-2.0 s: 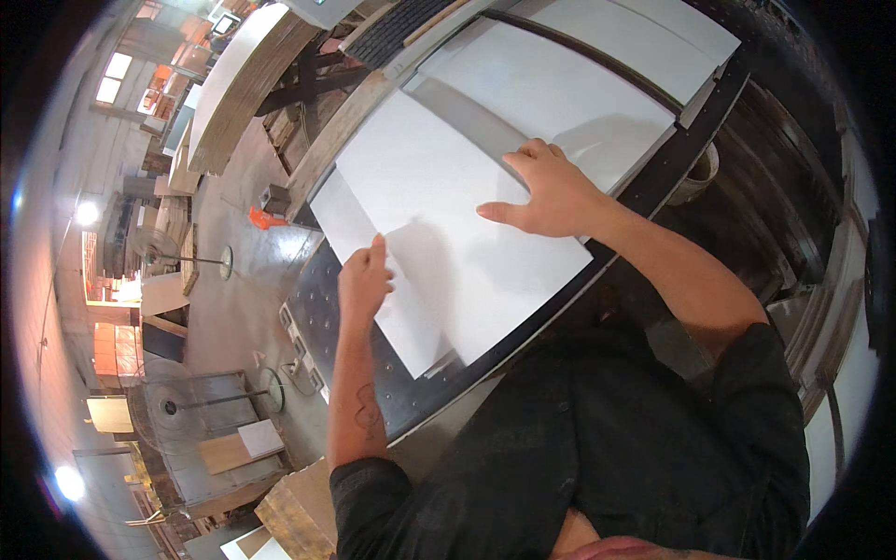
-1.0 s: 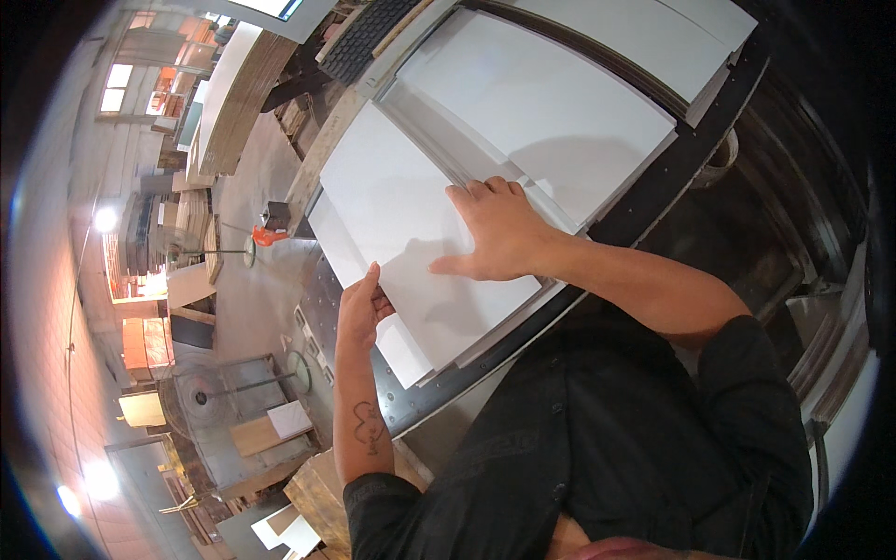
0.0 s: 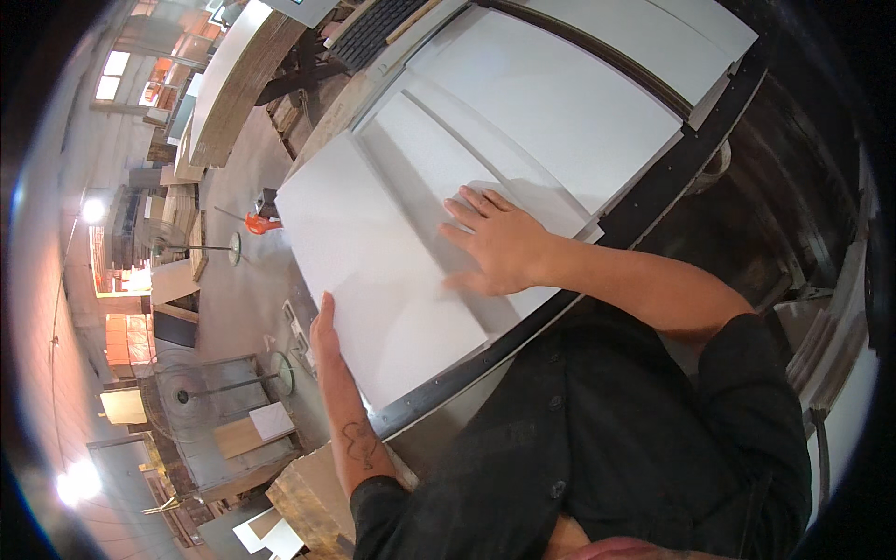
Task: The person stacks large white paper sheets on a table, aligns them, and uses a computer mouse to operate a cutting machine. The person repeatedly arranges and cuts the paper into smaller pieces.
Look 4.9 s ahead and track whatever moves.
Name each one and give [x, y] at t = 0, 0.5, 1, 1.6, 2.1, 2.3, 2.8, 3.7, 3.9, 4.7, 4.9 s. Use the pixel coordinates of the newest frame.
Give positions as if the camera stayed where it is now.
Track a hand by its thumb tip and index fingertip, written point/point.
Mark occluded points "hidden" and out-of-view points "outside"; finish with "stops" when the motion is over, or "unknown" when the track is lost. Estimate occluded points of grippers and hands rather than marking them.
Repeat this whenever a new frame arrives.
white rectangular panel: [375, 273] [368, 304] [387, 276] [398, 263] [387, 261] [383, 264] [372, 273] [367, 282] [376, 273] [369, 274] [363, 278]
left hand: [324, 292]/[347, 295] [325, 335]/[344, 337] [342, 310]/[362, 309] [345, 287]/[364, 307] [344, 296]/[362, 314] [339, 298]/[361, 304] [338, 297]/[358, 300] [335, 306]/[352, 311] [338, 301]/[354, 308] [334, 291]/[351, 294] [321, 284]/[337, 291]
right hand: [453, 279]/[447, 217] [484, 238]/[468, 179] [515, 312]/[475, 263] [518, 303]/[475, 229] [409, 310]/[415, 240] [405, 317]/[408, 246] [403, 332]/[400, 263] [410, 340]/[409, 276] [422, 331]/[416, 264] [390, 339]/[405, 255] [381, 336]/[392, 257]

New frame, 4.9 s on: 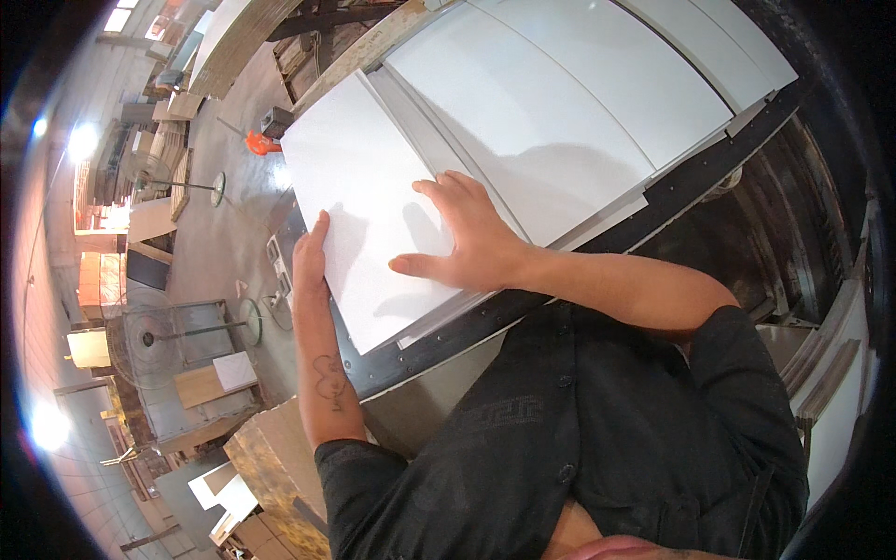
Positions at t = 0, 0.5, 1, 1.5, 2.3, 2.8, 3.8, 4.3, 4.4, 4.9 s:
white rectangular panel: [372, 213] [367, 219] [470, 197] [670, 83] [738, 38] [689, 40] stops
white rectangular panel: hidden hidden [344, 199] [404, 194] [384, 206] [377, 216] [371, 224] [381, 215] [393, 208] [402, 178]
white rectangular panel: [623, 70] [623, 70] [623, 70] [623, 70] [623, 70] [623, 70] [623, 70] [623, 70] [623, 70] [604, 65]
left hand: [325, 213]/[339, 225] [315, 226]/[331, 234] [391, 221]/[392, 206] [455, 317]/[414, 245] [347, 228]/[363, 247] [338, 243]/[353, 254] [330, 243]/[370, 261] [341, 241]/[356, 262] [349, 231]/[347, 255] [503, 161]/[444, 149]
right hand: [402, 272]/[424, 186] [401, 271]/[423, 190] [545, 158]/[545, 161] [756, 119]/[739, 116] [758, 48]/[749, 52] [735, 14]/[747, 14] [717, 17]/[732, 31] [693, 12]/outside [680, 39]/[675, 17] [645, 54]/[655, 46]

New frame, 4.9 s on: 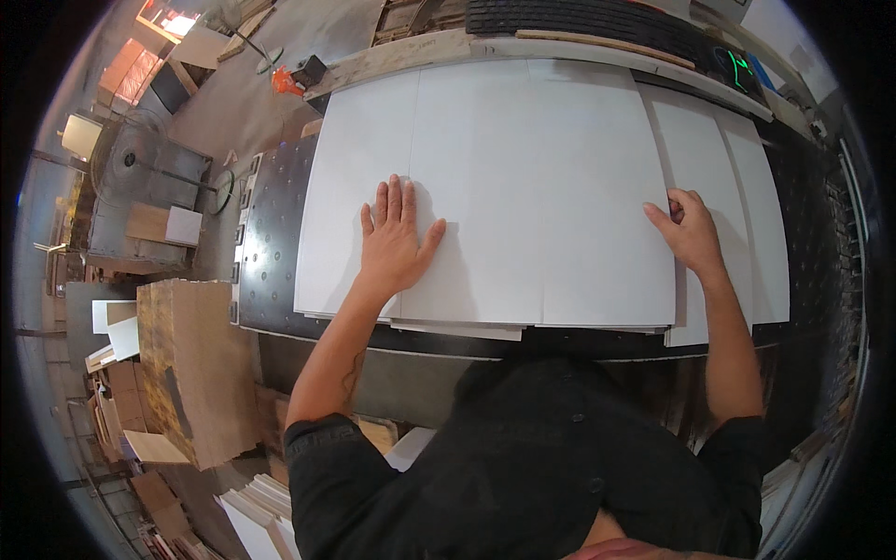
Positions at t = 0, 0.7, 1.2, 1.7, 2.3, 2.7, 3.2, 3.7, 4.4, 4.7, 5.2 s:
white rectangular panel: [602, 193] [654, 205] [654, 213] [670, 211] [715, 232] [683, 223] stops
white rectangular panel: [762, 217] [762, 217] [762, 217] [762, 217] [762, 217] [762, 217] [760, 223] [753, 219] [762, 216] [786, 240] [719, 236]
left hand: [440, 225]/[404, 184] [435, 226]/[403, 184] [432, 226]/[401, 184] [600, 264]/[604, 197] [569, 255]/[561, 189] [560, 254]/[549, 189] [396, 178]/[366, 143] [307, 210]/[310, 226] stops
right hand: [648, 209]/[670, 206] [696, 208]/[703, 206] [696, 206]/[699, 206] [721, 206]/[723, 201] [759, 237]/[761, 237] [726, 225]/[740, 221] [776, 232]/[789, 244] [769, 232]/[778, 248] [786, 222]/[782, 237] [812, 247]/[804, 258] [752, 239]/[744, 247]

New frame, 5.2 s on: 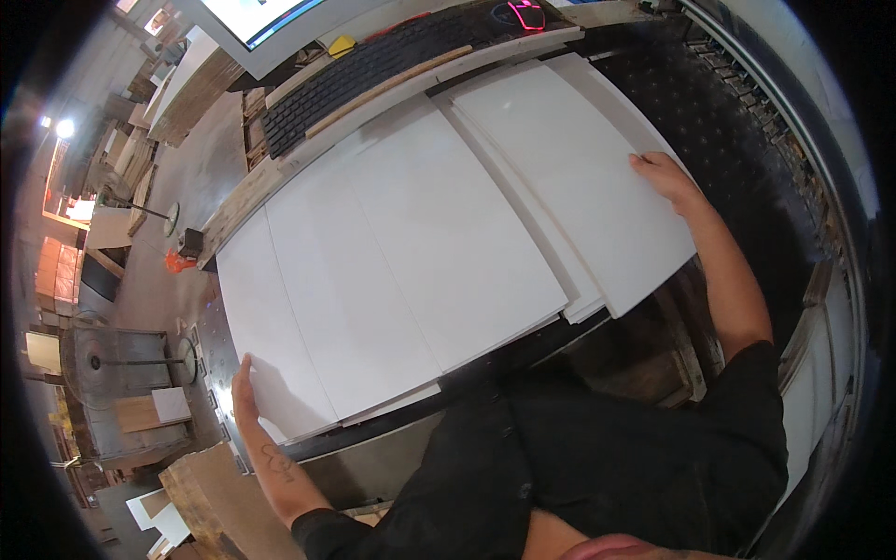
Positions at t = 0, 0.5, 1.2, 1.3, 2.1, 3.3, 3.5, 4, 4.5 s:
white rectangular panel: [588, 182] [541, 189] [561, 173] [561, 173] [575, 187] [575, 187] [575, 187] [544, 177] [545, 179]
left hand: [245, 356]/[260, 366] [245, 357]/[257, 364] [555, 228]/[514, 177] [560, 229]/[519, 176] [561, 241]/[532, 183] [235, 377]/[256, 379] [243, 379]/[257, 388] [252, 381]/[267, 386] [256, 377]/[270, 387]
right hand: [629, 157]/[629, 168] [589, 170]/[611, 156] [617, 175]/[621, 166] [622, 174]/[625, 168] [672, 161]/[675, 148] [644, 158]/[669, 158] [643, 156]/[667, 147] [638, 140]/[598, 137] [637, 135]/[595, 138]

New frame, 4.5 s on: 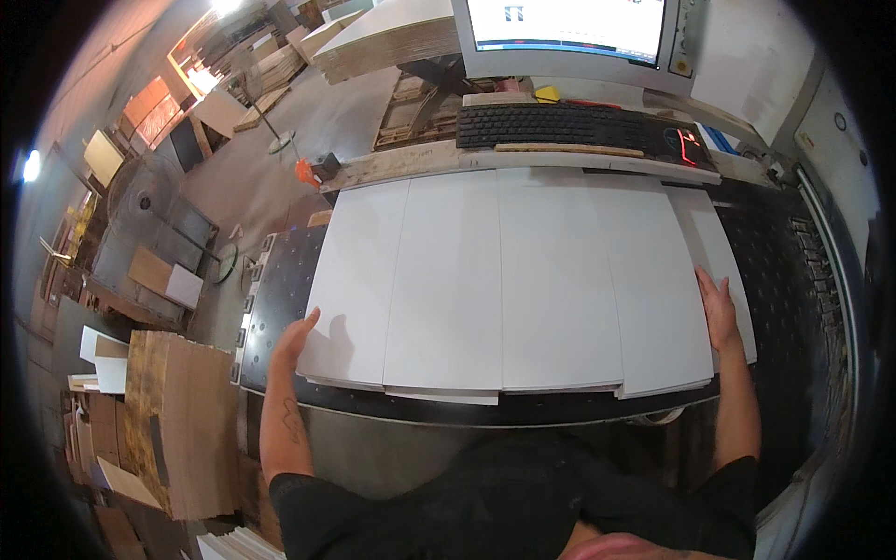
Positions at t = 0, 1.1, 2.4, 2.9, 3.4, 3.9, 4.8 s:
small bundle of white panels: hidden hidden [810, 498] [791, 503] [783, 505] [789, 487] [821, 338]
left hand: [316, 309]/[316, 327] [752, 292]/[745, 245] [820, 443]/[807, 439] [816, 458]/[800, 447] [814, 464]/[801, 449] [815, 440]/[799, 428] [785, 266]/[767, 275]

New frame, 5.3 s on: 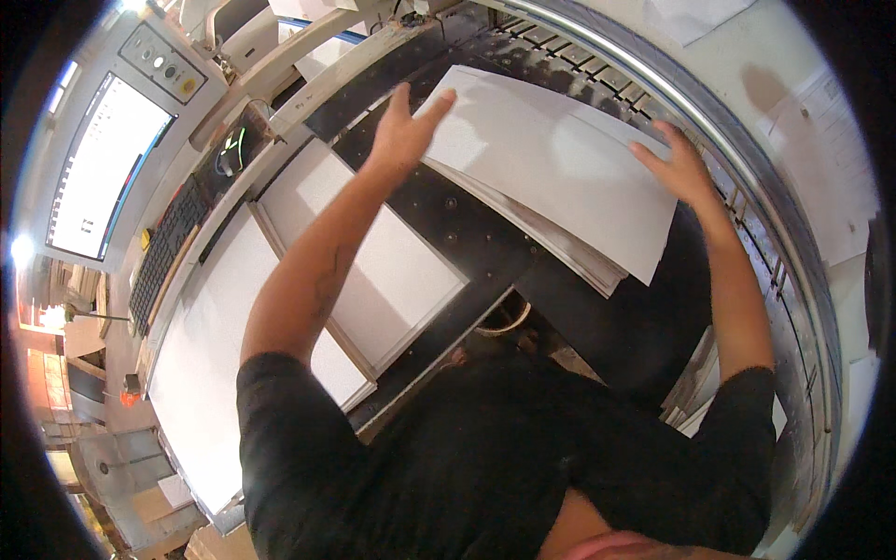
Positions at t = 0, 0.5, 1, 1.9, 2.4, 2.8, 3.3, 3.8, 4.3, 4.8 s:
small bundle of white panels: [560, 165] [534, 180] [519, 199] [404, 236] [361, 246] [360, 253] stops
small bundle of white panels: hidden hidden [482, 183] [482, 183] [482, 183] [482, 183] [482, 183] [534, 178] [531, 200] [502, 226]
left hand: [454, 98]/[404, 90] [540, 203]/[519, 229] [507, 204]/[501, 227] [346, 345]/[313, 299] [250, 392]/[235, 361] [252, 395]/[241, 367] [366, 349]/[360, 301] [559, 253]/[547, 254] [546, 233]/[543, 248] [494, 258]/[504, 259]
right hand: [634, 147]/[662, 121] [584, 157]/[606, 128] [562, 203]/[589, 171] [457, 220]/[468, 211] [402, 242]/[424, 219] [350, 199]/[387, 176] [479, 138]/[495, 92] [577, 170]/[601, 122] [562, 203]/[587, 152] [556, 184]/[558, 175]

